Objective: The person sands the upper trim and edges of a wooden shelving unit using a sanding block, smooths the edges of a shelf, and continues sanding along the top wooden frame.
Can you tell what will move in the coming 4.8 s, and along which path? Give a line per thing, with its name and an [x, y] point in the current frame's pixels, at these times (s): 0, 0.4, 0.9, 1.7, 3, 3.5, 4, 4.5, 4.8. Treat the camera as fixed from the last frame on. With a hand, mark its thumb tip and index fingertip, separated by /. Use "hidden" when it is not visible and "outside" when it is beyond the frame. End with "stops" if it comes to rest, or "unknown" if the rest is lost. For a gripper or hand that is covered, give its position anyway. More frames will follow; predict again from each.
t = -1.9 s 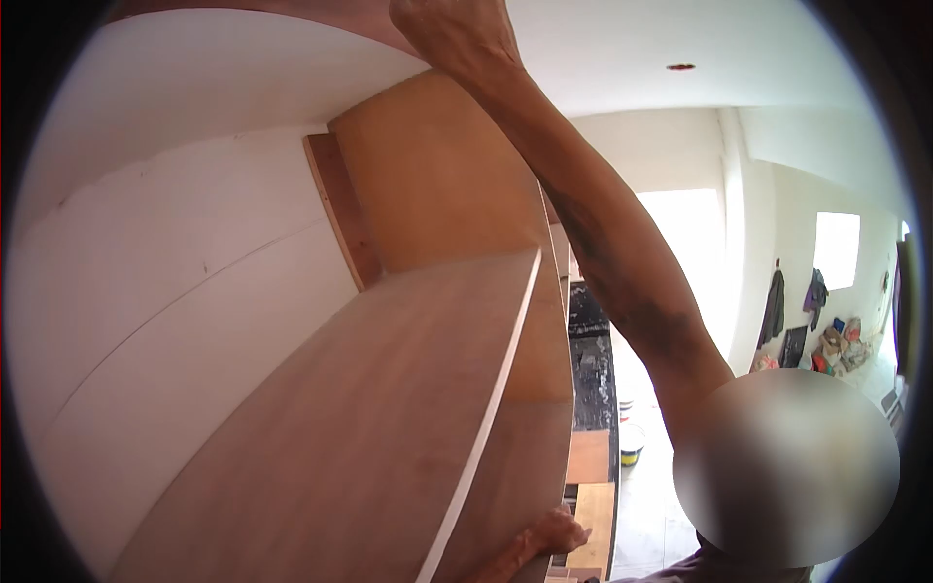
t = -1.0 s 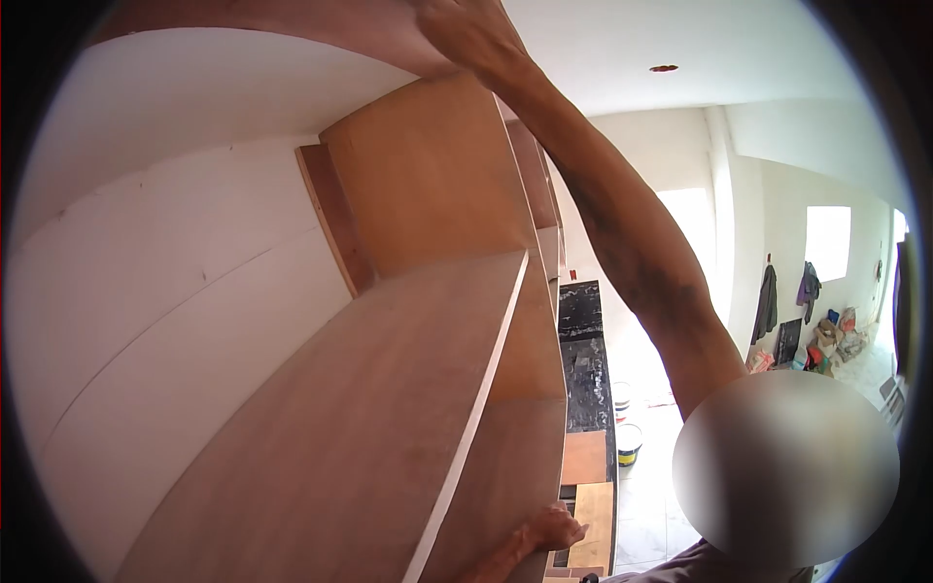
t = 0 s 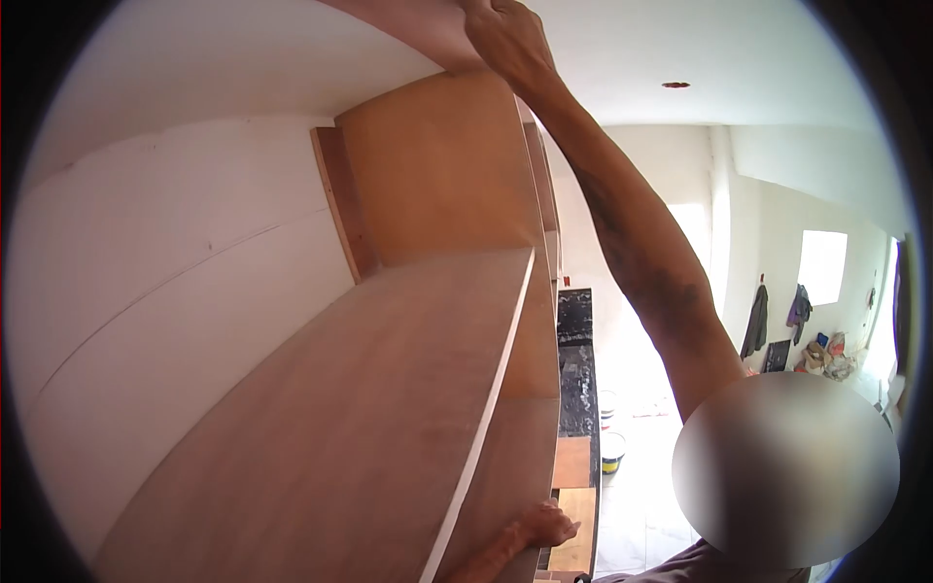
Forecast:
folded dark sandpaper: hidden hidden hidden hidden [470, 6] outside [477, 6] outside outside
right hand: outside outside outside [465, 4]/[466, 2] [463, 19]/[455, 15] outside [480, 17]/[463, 16] outside outside

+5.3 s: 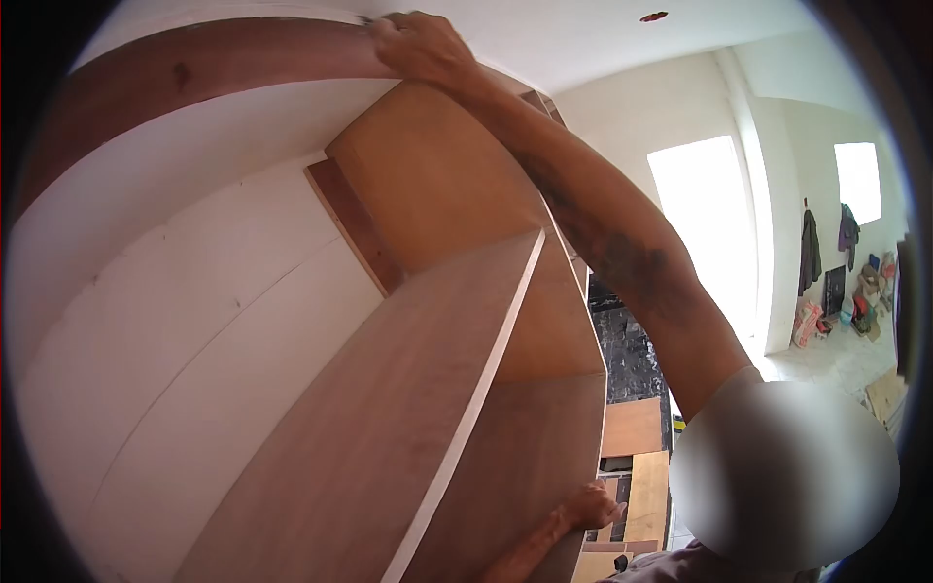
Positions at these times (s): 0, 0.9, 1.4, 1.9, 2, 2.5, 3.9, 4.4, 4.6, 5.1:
folded dark sandpaper: [367, 20] [408, 67] [374, 54] [400, 34] [400, 60] [412, 19] hidden hidden hidden hidden
right hand: [371, 28]/[368, 31] [391, 76]/[415, 42] [357, 66]/[378, 36] [382, 67]/[405, 32] [375, 69]/[397, 29] [430, 26]/[414, 25] [399, 47]/[397, 30] [398, 38]/[393, 22] [418, 29]/[403, 26] [403, 33]/[397, 20]

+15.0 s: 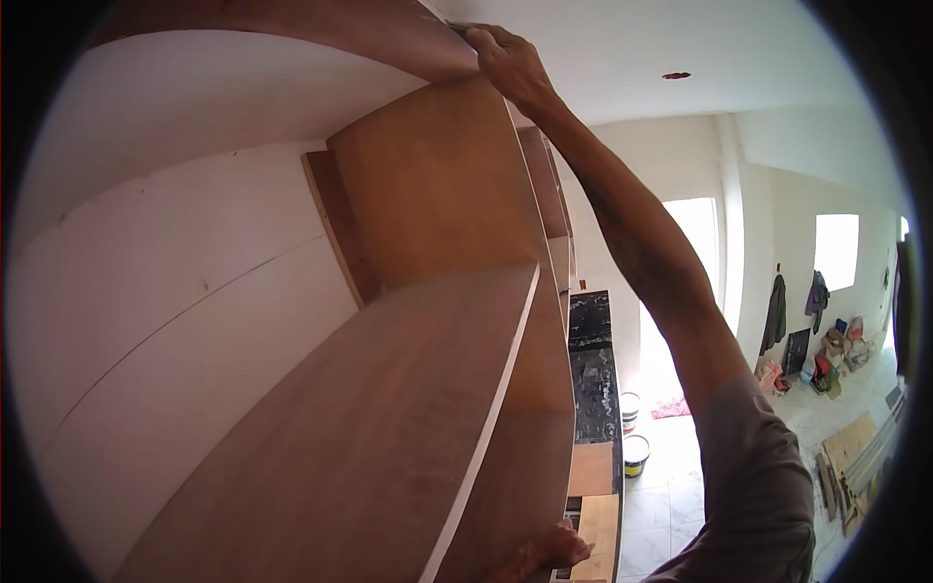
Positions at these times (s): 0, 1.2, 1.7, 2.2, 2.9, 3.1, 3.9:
folded dark sandpaper: [461, 29] [451, 22] hidden hidden [445, 69] [431, 64] [515, 165]
right hand: [474, 33]/[459, 27] [457, 35]/[448, 21] [461, 30]/[449, 17] [467, 30]/[451, 25] [430, 72]/[446, 41] [416, 69]/[450, 25] [529, 156]/[514, 153]

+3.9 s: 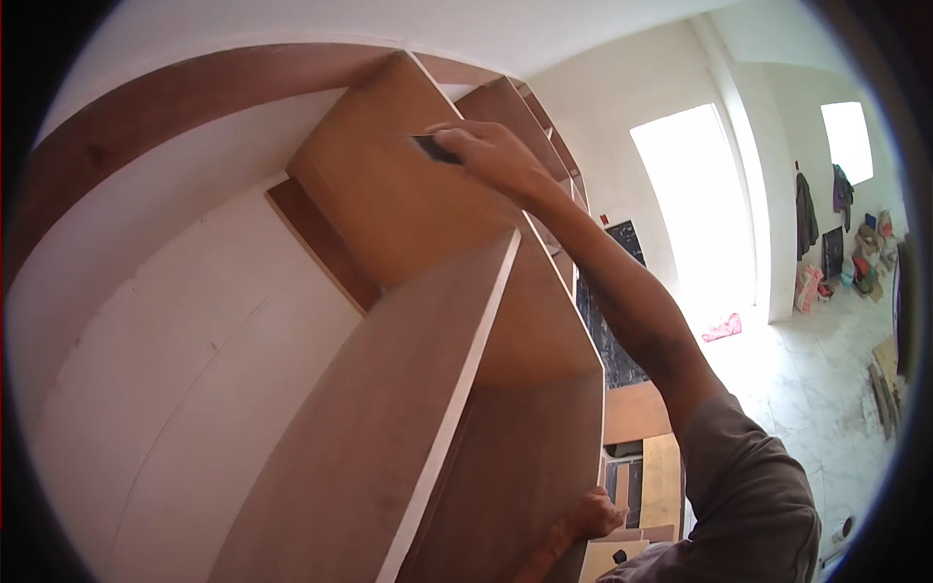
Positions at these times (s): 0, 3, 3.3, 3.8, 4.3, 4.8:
folded dark sandpaper: [436, 149] [518, 314] [535, 348] [520, 330] [338, 140] [254, 100]
left hand: [627, 514]/[607, 518] outside outside outside outside outside
right hand: [441, 137]/[435, 134] [529, 323]/[499, 275] [548, 357]/[495, 312] [524, 343]/[490, 295] [329, 150]/[326, 68] [239, 107]/[279, 36]

